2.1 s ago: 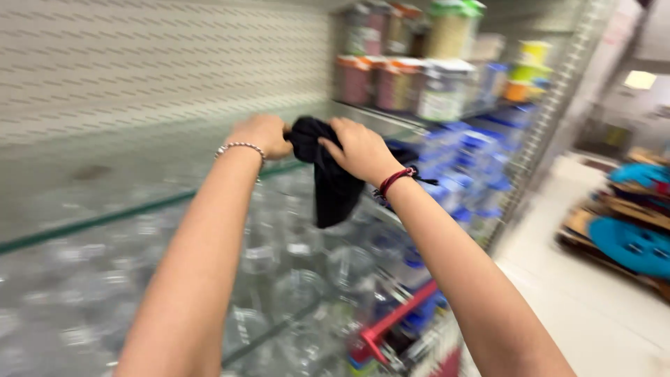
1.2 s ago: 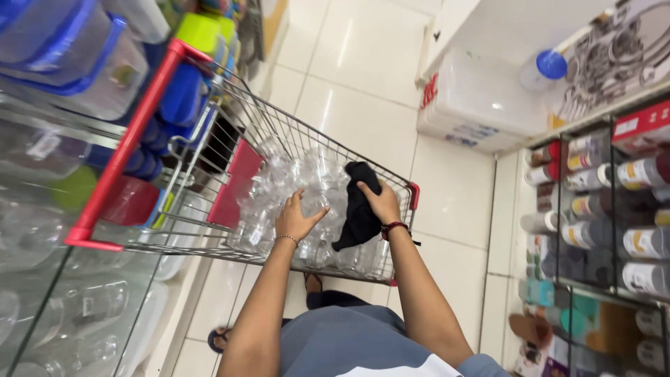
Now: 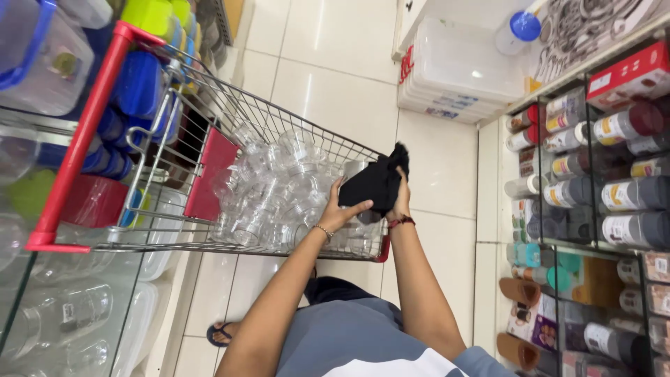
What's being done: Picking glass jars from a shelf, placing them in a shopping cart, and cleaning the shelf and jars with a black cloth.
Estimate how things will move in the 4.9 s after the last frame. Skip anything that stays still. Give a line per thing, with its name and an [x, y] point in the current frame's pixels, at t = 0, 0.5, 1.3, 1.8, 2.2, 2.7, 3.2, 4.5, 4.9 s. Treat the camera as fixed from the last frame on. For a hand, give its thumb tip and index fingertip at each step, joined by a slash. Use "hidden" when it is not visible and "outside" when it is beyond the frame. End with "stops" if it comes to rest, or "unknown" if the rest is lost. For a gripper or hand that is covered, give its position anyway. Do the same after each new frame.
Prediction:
black cloth: [375, 185] [271, 145] outside hidden outside outside outside hidden outside
clear lidded jar: [356, 180] [215, 158] outside outside outside outside outside outside outside
left hand: [369, 207]/[341, 177] [244, 188]/[169, 149] outside outside outside outside outside outside outside
right hand: [397, 167]/[384, 165] [270, 117]/[279, 107] outside outside outside outside outside outside outside

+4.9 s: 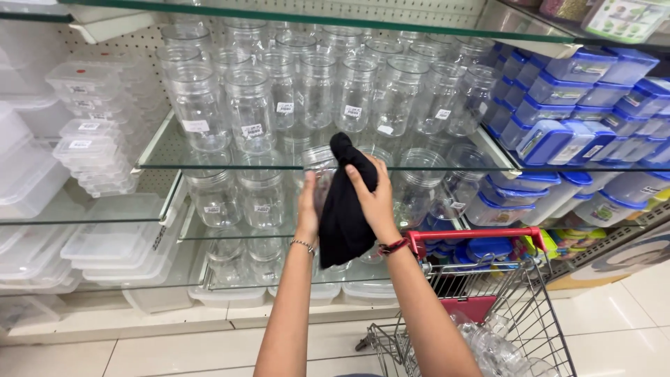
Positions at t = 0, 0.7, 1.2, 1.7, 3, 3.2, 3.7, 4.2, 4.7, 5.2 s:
black cloth: [345, 204] [478, 250] outside outside hidden hidden hidden hidden hidden hidden
clear lidded jar: [322, 183] [434, 216] [486, 322] [476, 172] outside outside outside outside outside outside
left hand: [308, 175]/[325, 171] [432, 214]/[431, 221] [492, 324]/[469, 310] [429, 172]/[432, 148] outside outside outside outside outside outside
right hand: [349, 169]/[356, 155] [500, 224]/[504, 222] [493, 350]/[493, 350] [475, 206]/[475, 172] outside outside outside outside outside outside

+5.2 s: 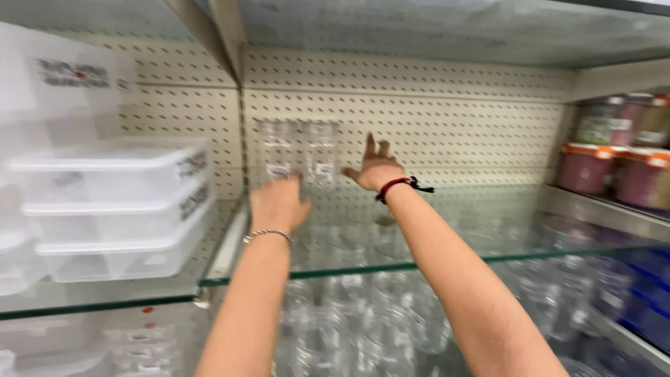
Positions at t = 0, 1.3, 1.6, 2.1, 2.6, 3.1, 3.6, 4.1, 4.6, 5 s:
left hand: [311, 201]/[295, 182] outside outside outside outside outside outside outside unknown
right hand: [343, 173]/[373, 135] outside outside outside outside outside outside unknown

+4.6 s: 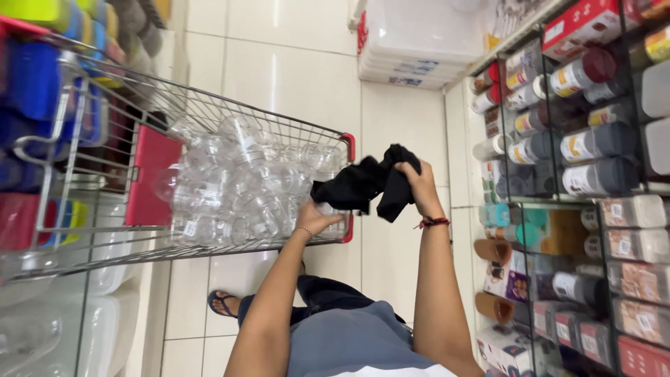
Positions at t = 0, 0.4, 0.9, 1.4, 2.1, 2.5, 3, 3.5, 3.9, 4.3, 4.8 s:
black cloth: [368, 183] [311, 170] [228, 184] [223, 146] [195, 190] [214, 168] [197, 192] [190, 164] [195, 197] [202, 175] [257, 220]
clear lidded jar: [331, 209] [283, 184] [175, 170] [151, 168] [118, 162] [136, 186] [107, 181] [92, 179] [94, 156] [100, 145] [195, 189]
left hand: [342, 216]/[314, 198] [295, 212]/[262, 166] [217, 191]/[156, 173] [187, 215]/[110, 141] [139, 191]/[103, 148] [33, 215]/[108, 151] [72, 197]/[115, 154] [55, 179]/[121, 134] [69, 159]/[105, 123] [91, 144]/[126, 127] [207, 182]/[165, 199]
right hand: [396, 165]/[395, 170] [292, 146]/[301, 115] [198, 186]/[186, 156] [193, 106]/[187, 87] [142, 178]/[150, 150] [170, 163]/[180, 147] [165, 195]/[173, 172] [174, 188]/[170, 174] [165, 184]/[164, 174] [176, 170]/[177, 157] [241, 229]/[224, 177]

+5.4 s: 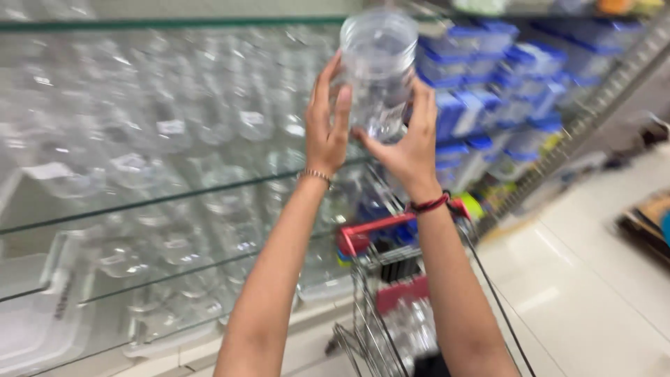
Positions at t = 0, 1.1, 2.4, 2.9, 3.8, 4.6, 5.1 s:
black cloth: [431, 367] [431, 367] [431, 367] [431, 367] [431, 367] [459, 366] outside
clear lidded jar: [377, 75] outside outside outside hidden hidden hidden
left hand: [347, 92]/[335, 57] [136, 3]/outside outside outside [449, 151]/[454, 140] [444, 329]/[444, 316] [490, 375]/[499, 344]
right hand: [353, 134]/[409, 74] outside outside outside [475, 156]/[478, 150] outside/[486, 352] outside

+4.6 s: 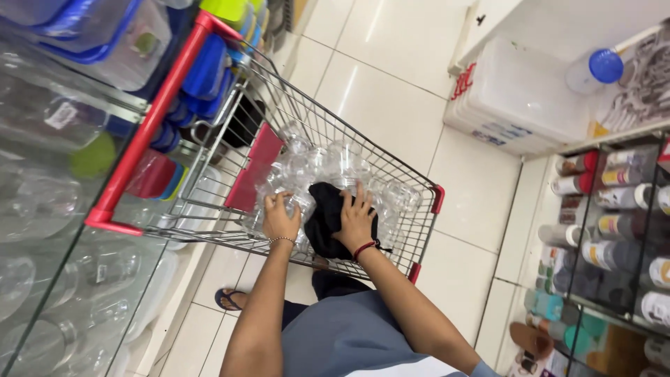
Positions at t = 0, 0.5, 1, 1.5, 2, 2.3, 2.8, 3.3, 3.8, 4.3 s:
black cloth: [331, 218] [364, 215] [360, 184] [379, 209] [386, 221] [383, 189] [322, 204] [289, 239] [258, 299] hidden
clear lidded jar: hidden hidden hidden hidden [333, 203] [324, 205] [295, 214] [256, 209] [212, 283] hidden
left hand: [298, 205]/[290, 194] [352, 226]/[345, 193] [355, 195]/[350, 172] [325, 207]/[324, 187] [341, 218]/[317, 195] [332, 226]/[313, 196] [305, 242]/[285, 191] [254, 214]/[255, 187] [235, 307]/[181, 254] unknown
right hand: [332, 240]/[342, 194] [388, 200]/[381, 188] [377, 189]/[389, 161] [389, 211]/[384, 195] [397, 218]/[395, 203] [395, 190]/[395, 175] [308, 189]/[318, 174] [272, 231]/[286, 196] [262, 250]/[271, 217] unknown

